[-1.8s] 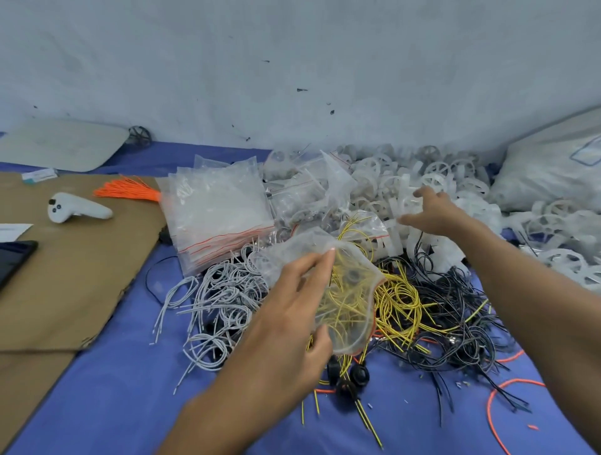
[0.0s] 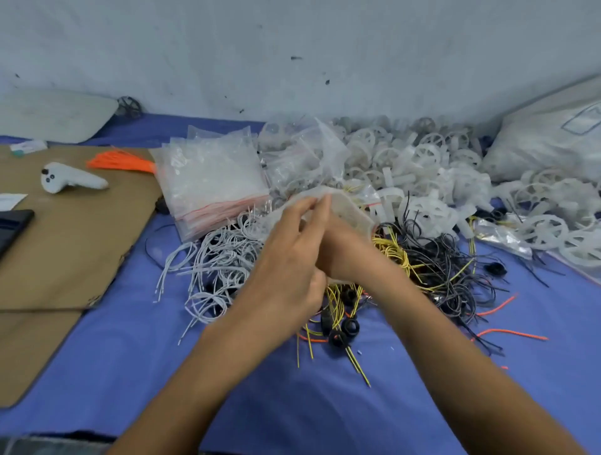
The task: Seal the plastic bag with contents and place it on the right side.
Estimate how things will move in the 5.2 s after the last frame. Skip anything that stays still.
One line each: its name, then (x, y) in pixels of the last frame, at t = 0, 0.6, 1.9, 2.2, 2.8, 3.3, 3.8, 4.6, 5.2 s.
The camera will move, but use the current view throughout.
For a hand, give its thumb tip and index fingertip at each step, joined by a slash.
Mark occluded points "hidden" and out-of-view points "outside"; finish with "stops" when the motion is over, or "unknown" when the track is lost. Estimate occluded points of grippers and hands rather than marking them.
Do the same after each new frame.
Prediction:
clear zip bag with red seal: (324, 220) (328, 232) (318, 225) (325, 229) (324, 228) (321, 230) (324, 227) (307, 225) (303, 240)
small clear bag of metal parts: (326, 153) (326, 153) (326, 153) (326, 153) (326, 153) (349, 146) (368, 114) hidden hidden
white plastic wheel: hidden hidden hidden (291, 230) (282, 225) (278, 225) hidden hidden hidden
white plastic wheel: (434, 214) (430, 217) hidden (309, 241) (300, 232) (294, 232) (302, 232) (279, 230) (289, 233)
left hand: (307, 269)/(326, 194) (313, 267)/(329, 192) (300, 273)/(329, 207) (284, 267)/(300, 257) (292, 259)/(298, 256) (296, 256)/(301, 252) (305, 249)/(314, 204) (314, 276)/(336, 215) (255, 269)/(262, 263)
right hand: (306, 243)/(299, 223) (402, 202)/(420, 200) (321, 235)/(317, 211) (344, 227)/(347, 235) (359, 137)/(341, 138) (343, 167)/(338, 167) (398, 159)/(374, 147) (309, 256)/(307, 248) (365, 263)/(352, 252)

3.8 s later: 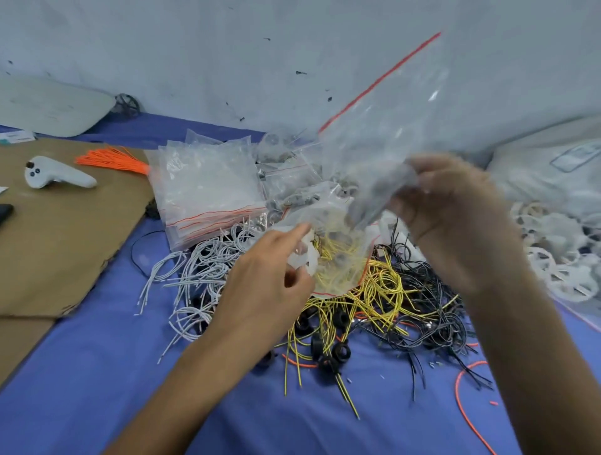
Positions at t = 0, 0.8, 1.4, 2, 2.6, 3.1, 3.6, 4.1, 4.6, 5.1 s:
clear zip bag with red seal: (324, 249) (307, 244) (303, 257) (311, 287) (312, 291) (321, 309) (320, 309) (318, 308) (314, 304) (306, 302)
white plastic wheel: hidden hidden hidden (286, 322) (287, 339) (272, 361) (268, 362) (269, 358) stops
white plastic wheel: (302, 253) (278, 249) (287, 252) (304, 305) (303, 335) (296, 367) (288, 366) (290, 359) (289, 355) (290, 349)
left hand: (303, 270)/(315, 224) (310, 299)/(338, 238) (249, 287)/(257, 281) (256, 218)/(260, 216) (252, 228)/(236, 201) (270, 244)/(242, 216) (263, 246)/(237, 221) (260, 245)/(240, 223) (252, 247)/(233, 223) (240, 249)/(229, 223)
right hand: (406, 188)/(383, 174) (305, 275)/(302, 266) (361, 287)/(349, 275) (380, 243)/(386, 245) (375, 249)/(390, 256) (254, 248)/(260, 235) (262, 252)/(276, 250) (273, 256)/(282, 249) (282, 258)/(293, 252) (305, 259)/(316, 256)

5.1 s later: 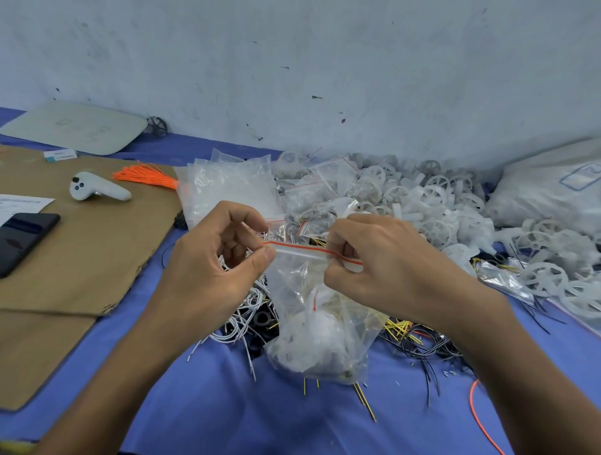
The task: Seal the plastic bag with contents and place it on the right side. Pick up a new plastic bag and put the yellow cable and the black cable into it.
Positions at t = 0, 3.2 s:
clear zip bag with red seal: (321, 311) outside

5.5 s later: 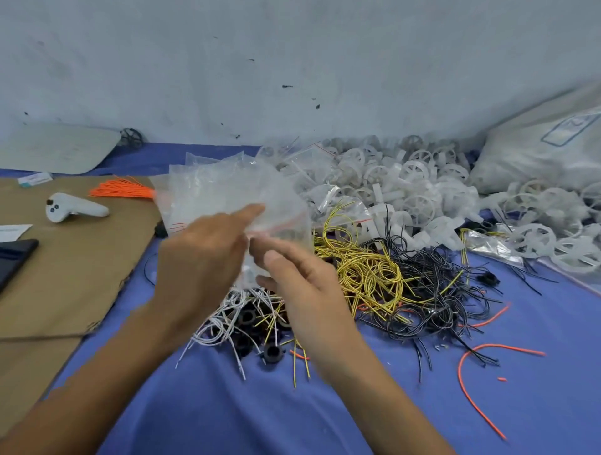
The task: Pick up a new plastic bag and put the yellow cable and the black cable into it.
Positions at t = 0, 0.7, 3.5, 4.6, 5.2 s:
clear zip bag with red seal: (258, 211) (233, 217) (297, 234) (278, 235) (279, 237)
coiled yellow cable: hidden hidden hidden (326, 270) (350, 230)
left hand: (238, 231)/(259, 200) (197, 209)/(214, 182) (274, 252)/(288, 234) (260, 215)/(265, 210) (270, 228)/(256, 229)
right hand: (269, 253)/(249, 244) (323, 257)/(315, 250) (279, 242)/(272, 239) (316, 291)/(309, 286) (370, 220)/(365, 217)

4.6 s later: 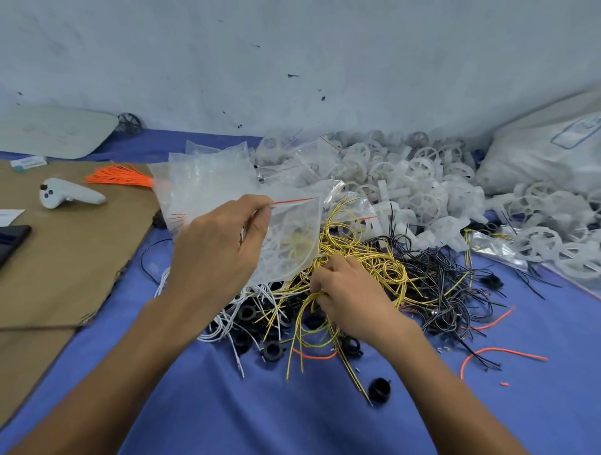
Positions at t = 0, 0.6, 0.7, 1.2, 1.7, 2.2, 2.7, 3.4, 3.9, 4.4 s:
clear zip bag with red seal: (280, 230) (283, 233) (284, 233) (287, 238) (292, 240) (294, 237) (291, 237) (265, 232) (265, 235) (270, 243)
coiled yellow cable: (329, 267) (358, 228) (361, 217) (382, 196) (414, 115) (418, 6) (447, 26) (297, 265) (299, 249) (302, 252)
left hand: (265, 210)/(270, 204) (276, 223)/(260, 224) (277, 226)/(262, 228) (282, 235)/(274, 237) (291, 241)/(282, 241) (292, 238)/(283, 237) (291, 236)/(284, 236) (290, 266)/(296, 260) (254, 249)/(260, 240) (265, 241)/(266, 238)
right hand: (318, 289)/(311, 283) (379, 218)/(374, 215) (388, 206)/(383, 205) (407, 184)/(399, 180) (451, 95)/(439, 90) (466, 0)/outside (490, 6)/outside (288, 246)/(281, 218) (249, 240)/(243, 232) (425, 236)/(430, 237)

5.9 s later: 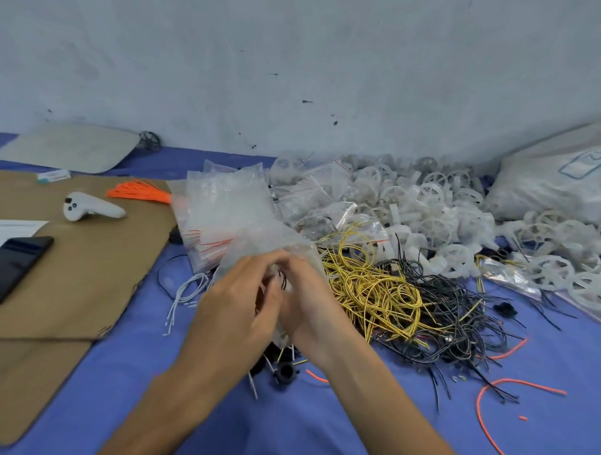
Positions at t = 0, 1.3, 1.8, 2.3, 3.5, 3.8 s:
clear zip bag with red seal: (272, 255) (238, 203) (298, 287) (288, 289) (300, 314) (302, 311)
coiled yellow cable: hidden (226, 253) (252, 291) (243, 292) (252, 306) (255, 303)
black cable: (281, 280) (247, 248) (275, 292) (268, 287) (281, 313) (282, 309)
light gray cable: hidden (383, 231) (348, 368) hidden (296, 338) (292, 339)
left hand: (276, 280)/(291, 258) (211, 144)/(217, 139) (353, 317)/(354, 296) (328, 316)/(337, 298) (350, 373)/(357, 350) (351, 384)/(361, 368)
right hand: (270, 261)/(256, 258) (390, 226)/(382, 225) (339, 335)/(328, 346) (306, 315)/(295, 322) (417, 334)/(412, 318) (425, 252)/(432, 245)

